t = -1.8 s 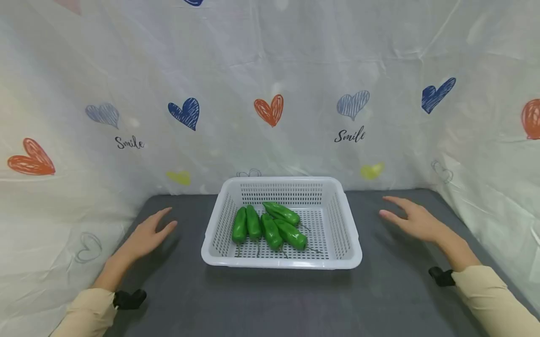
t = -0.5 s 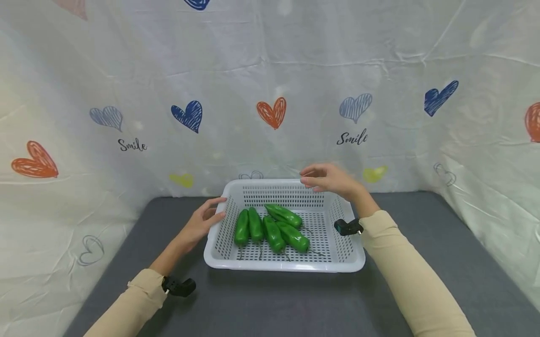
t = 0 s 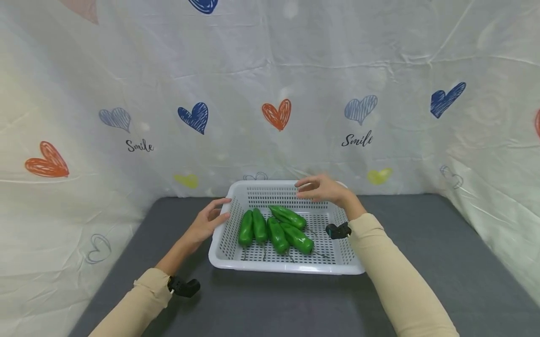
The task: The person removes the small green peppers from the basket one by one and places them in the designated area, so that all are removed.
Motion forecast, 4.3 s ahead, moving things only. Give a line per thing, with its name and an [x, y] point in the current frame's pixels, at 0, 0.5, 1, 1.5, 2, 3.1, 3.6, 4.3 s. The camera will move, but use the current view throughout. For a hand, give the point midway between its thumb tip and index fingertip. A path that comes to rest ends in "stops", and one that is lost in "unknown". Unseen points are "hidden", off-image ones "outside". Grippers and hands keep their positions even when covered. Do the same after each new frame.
small green pepper: [289, 217] [289, 217] [289, 217] [289, 217] [290, 216] [289, 201] [297, 192] [323, 186]
right hand: [294, 192] [291, 203] [285, 208] [282, 213] [284, 213] [285, 196] [293, 188] [320, 181]

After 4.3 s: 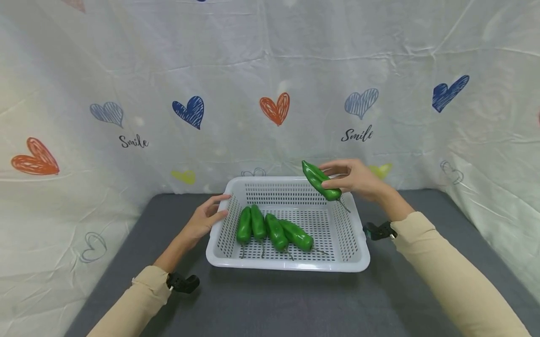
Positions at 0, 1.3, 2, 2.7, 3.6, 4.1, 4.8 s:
small green pepper: [322, 183] [367, 181] [368, 201] [367, 207] stops
right hand: [320, 178] [368, 177] [368, 196] [366, 203] [375, 196] [375, 181] [343, 165]

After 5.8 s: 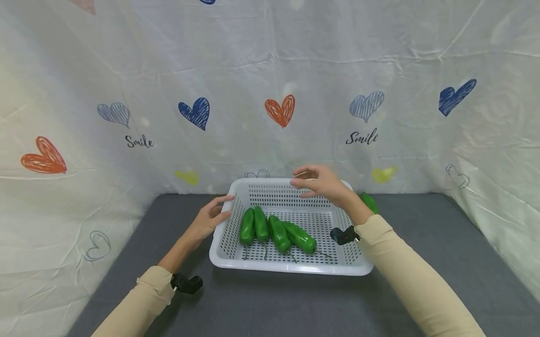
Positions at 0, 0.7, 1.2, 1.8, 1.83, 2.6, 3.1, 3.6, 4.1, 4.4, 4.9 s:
small green pepper: [300, 238] [300, 238] [300, 238] [301, 239] [301, 239] [301, 232] [296, 218] [295, 206] [304, 197] [308, 196] [321, 196]
right hand: [291, 179] [276, 202] [281, 213] [284, 225] [284, 225] [286, 219] [285, 205] [288, 191] [297, 182] [301, 181] [313, 180]

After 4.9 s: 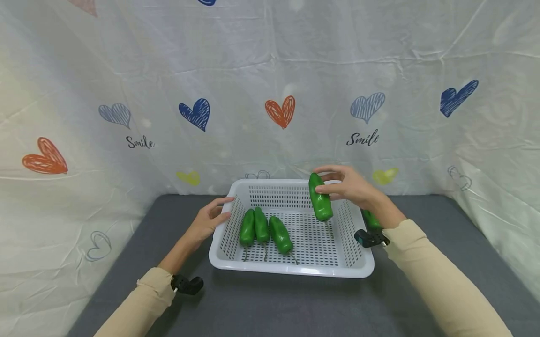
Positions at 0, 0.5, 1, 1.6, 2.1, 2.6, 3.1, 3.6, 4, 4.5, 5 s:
small green pepper: [321, 198] [336, 197] [355, 195] [379, 194] [390, 204] [393, 209] [392, 210] [391, 214] stops
right hand: [314, 181] [329, 181] [349, 177] [376, 178] [387, 187] [390, 193] [389, 195] [387, 199] [385, 200] [384, 201] [391, 198]

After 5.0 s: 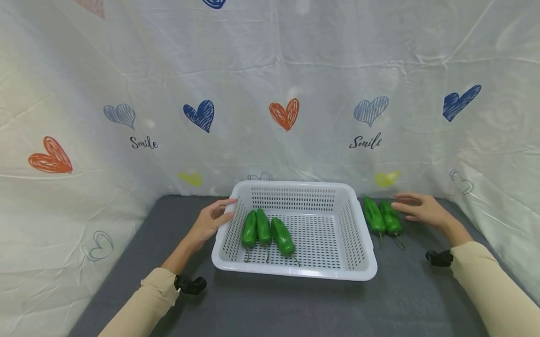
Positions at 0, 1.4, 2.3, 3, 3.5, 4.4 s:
right hand: [393, 201] [369, 186] [332, 170] [296, 175] [280, 182] [274, 208]

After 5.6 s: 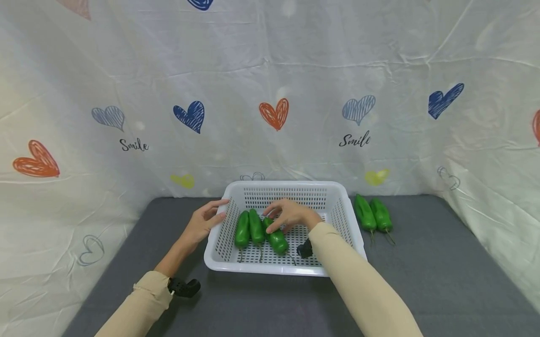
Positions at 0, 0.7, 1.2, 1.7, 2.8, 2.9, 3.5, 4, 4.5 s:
small green pepper: [276, 237] [280, 227] [281, 216] [282, 214] [289, 195] [292, 196] [306, 198] [325, 202] [352, 201]
right hand: [263, 224] [269, 213] [273, 203] [272, 199] [283, 179] [286, 179] [300, 182] [321, 185] [350, 184]

